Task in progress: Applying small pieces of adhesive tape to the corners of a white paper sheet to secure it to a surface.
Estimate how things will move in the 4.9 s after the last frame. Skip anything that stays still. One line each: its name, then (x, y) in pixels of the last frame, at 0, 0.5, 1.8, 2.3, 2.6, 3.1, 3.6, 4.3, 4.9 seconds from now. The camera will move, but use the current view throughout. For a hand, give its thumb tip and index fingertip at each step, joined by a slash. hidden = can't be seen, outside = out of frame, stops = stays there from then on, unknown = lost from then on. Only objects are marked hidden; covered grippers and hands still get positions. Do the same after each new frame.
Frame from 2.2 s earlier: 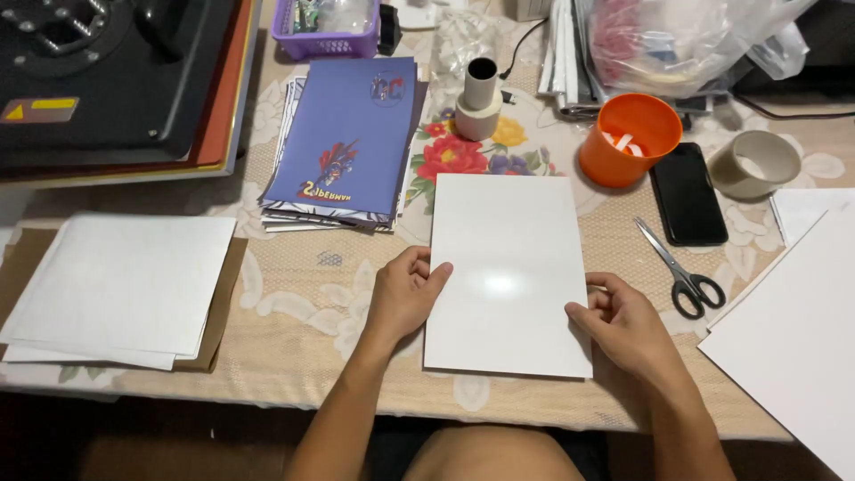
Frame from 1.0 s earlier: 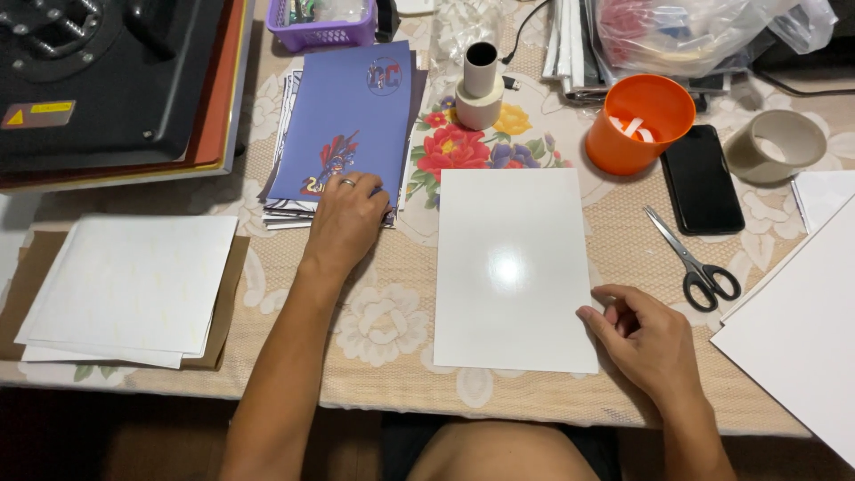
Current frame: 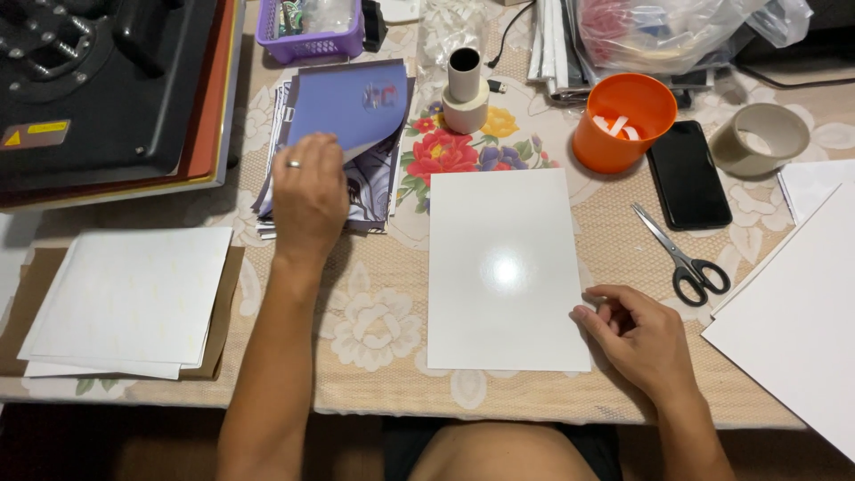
Superman print sheet with white back: (345, 118) (353, 223) (508, 276) (509, 270) (509, 271) (510, 271) (505, 260) (509, 254) (507, 262)
left hand: (335, 157)/(341, 146) (163, 55)/(172, 51) (444, 274)/(425, 237) (440, 207)/(432, 177) (456, 204)/(448, 168) (484, 183)/(438, 179) (450, 175)/(441, 162) (444, 179)/(440, 161) (435, 175)/(434, 158)
right hand: (578, 316)/(587, 297) (542, 360)/(579, 265) (541, 386)/(574, 320) (538, 370)/(578, 317) (534, 377)/(581, 323) (533, 379)/(581, 326) (537, 383)/(577, 316) (557, 199)/(567, 164) (552, 251)/(551, 219)

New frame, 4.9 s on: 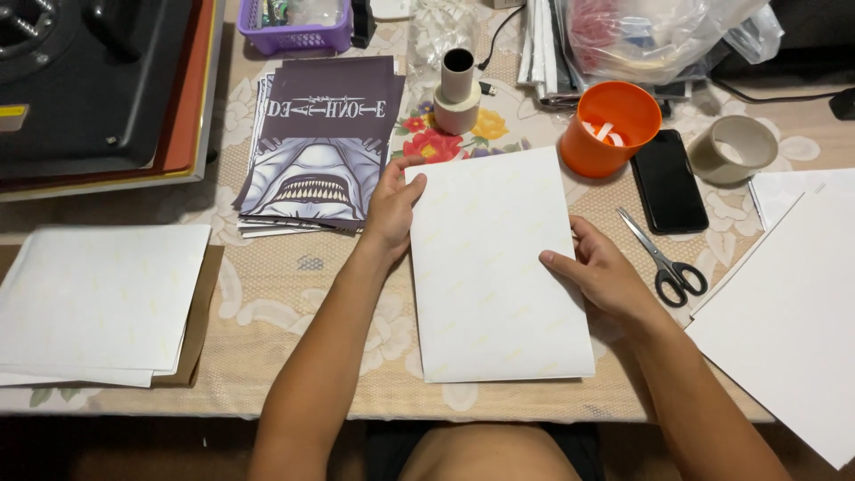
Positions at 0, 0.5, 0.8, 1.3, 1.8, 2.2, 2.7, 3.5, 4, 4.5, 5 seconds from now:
Superman print sheet with white back: (497, 265) (502, 273) (500, 277) (501, 279) (503, 284) stops
small white tape piece: hidden hidden hidden hidden hidden hidden hidden (570, 156) (500, 248) (500, 260) (501, 257)
left hand: (424, 176)/(422, 159) (429, 178)/(430, 168) (428, 180)/(429, 169) (425, 179)/(430, 171) (437, 182)/(442, 176) (435, 184)/(442, 179) (435, 183)/(445, 180) (443, 181)/(435, 181) (495, 238)/(499, 244) (500, 253)/(501, 255) (500, 257)/(499, 260)
right hand: (541, 255)/(539, 223) (551, 171)/(552, 147) (559, 175)/(560, 161) (559, 179)/(562, 164) (616, 114)/(604, 106) (625, 137)/(616, 126) (601, 125)/(616, 123) (566, 177)/(576, 149) (509, 255)/(502, 242) (509, 263)/(503, 254) (507, 266)/(505, 259)

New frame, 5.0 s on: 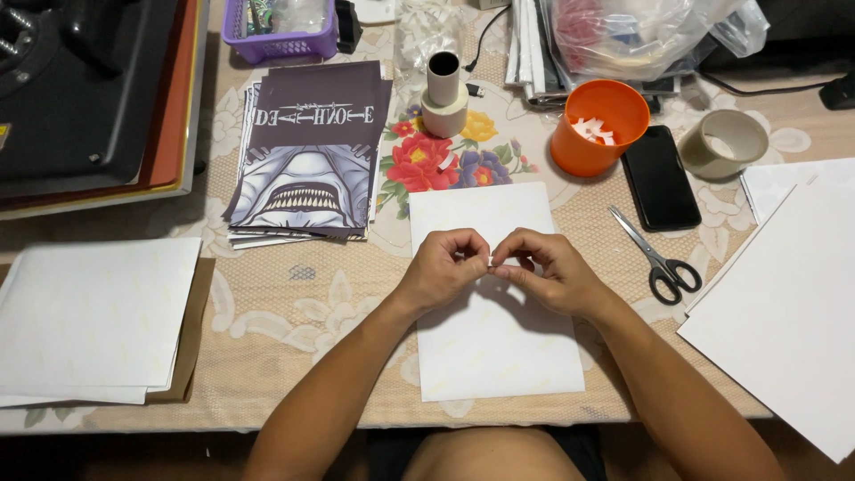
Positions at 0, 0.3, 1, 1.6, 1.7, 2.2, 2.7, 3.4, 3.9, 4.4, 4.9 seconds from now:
Superman print sheet with white back: (494, 293) (494, 293) (494, 293) (494, 293) (494, 293) (496, 292) (494, 291) (497, 277) (505, 275) (510, 299) (502, 290)
small white tape piece: (490, 262) (491, 256) (524, 218) (504, 248) (503, 250) (541, 212) (553, 203) (602, 197) (608, 206) (594, 208) (562, 209)
left hand: (489, 262)/(489, 264) (492, 259)/(490, 263) (475, 246)/(477, 247) (494, 103)/(502, 95) (485, 106)/(498, 100) (437, 244)/(427, 195) (435, 234)/(427, 188) (422, 192)/(409, 156) (427, 181)/(416, 149) (429, 194)/(424, 172) (440, 193)/(444, 177)
right hand: (496, 271)/(493, 264) (493, 264)/(495, 258) (538, 210)/(530, 205) (513, 234)/(514, 239) (513, 236)/(514, 239) (553, 204)/(549, 207) (572, 193)/(553, 203) (624, 190)/(574, 185) (635, 200)/(588, 184) (621, 196)/(559, 197) (580, 196)/(549, 197)

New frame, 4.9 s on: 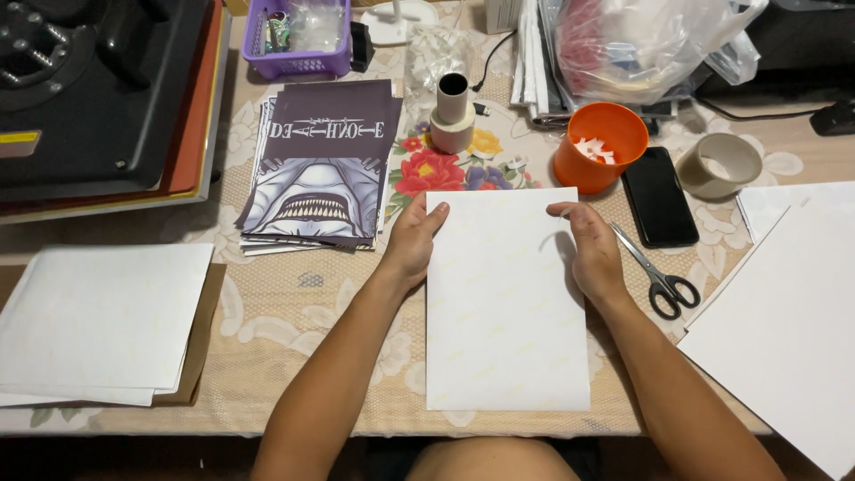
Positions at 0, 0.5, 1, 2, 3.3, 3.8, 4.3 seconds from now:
small white tape piece: (565, 220) (511, 181) (465, 182) (469, 180) (470, 184) (465, 191) (472, 178)
right hand: (582, 208)/(553, 209) (520, 171)/(524, 158) (468, 179)/(470, 181) (471, 182)/(466, 185) (471, 204)/(460, 182) (466, 216)/(459, 190) (467, 201)/(460, 188)

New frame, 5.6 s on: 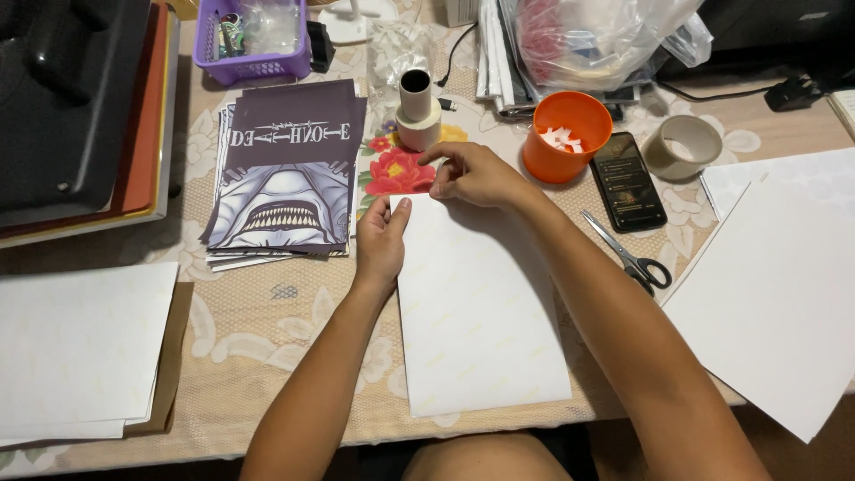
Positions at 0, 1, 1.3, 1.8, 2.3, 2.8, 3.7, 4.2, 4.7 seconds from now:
small white tape piece: hidden hidden hidden hidden (558, 111) (507, 204) (483, 238) (481, 245) (529, 212)
left hand: (405, 205)/(408, 206) (393, 207)/(391, 198) (389, 208)/(392, 201) (387, 208)/(390, 200) (389, 210)/(386, 189) (472, 229)/(463, 207) (475, 242)/(482, 243) (476, 248)/(483, 248) (463, 235)/(469, 240)
right hand: (433, 195)/(418, 167) (523, 175)/(520, 158) (590, 119)/(570, 117) (569, 143)/(566, 136) (559, 111)/(558, 87) (524, 208)/(526, 186) (500, 233)/(488, 229) (484, 248)/(483, 240) (553, 199)/(538, 204)

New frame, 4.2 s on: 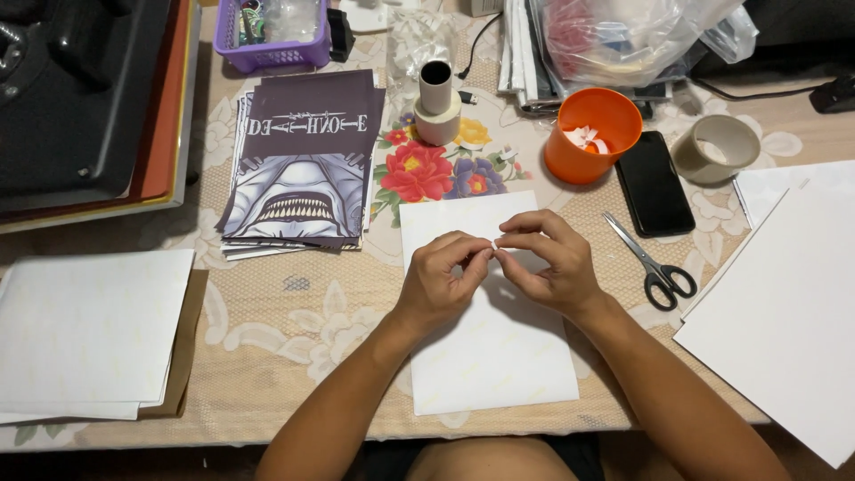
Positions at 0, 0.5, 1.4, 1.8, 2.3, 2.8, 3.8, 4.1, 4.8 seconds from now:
small white tape piece: (493, 246) (544, 214) (578, 176) (578, 176) (577, 176) (562, 184) (533, 144) (518, 161) (515, 169)
left hand: (487, 249)/(495, 250) (475, 235)/(481, 240) (502, 244)/(481, 198) (501, 260)/(480, 192) (489, 254)/(480, 184) (501, 260)/(492, 197) (507, 200)/(508, 185) stops
right hand: (496, 250)/(495, 242) (570, 201)/(555, 206) (592, 172)/(553, 194) (593, 172)/(552, 196) (591, 171)/(550, 196) (573, 177)/(533, 200) (536, 129)/(531, 122) (524, 143)/(519, 134) (526, 166)/(516, 161)

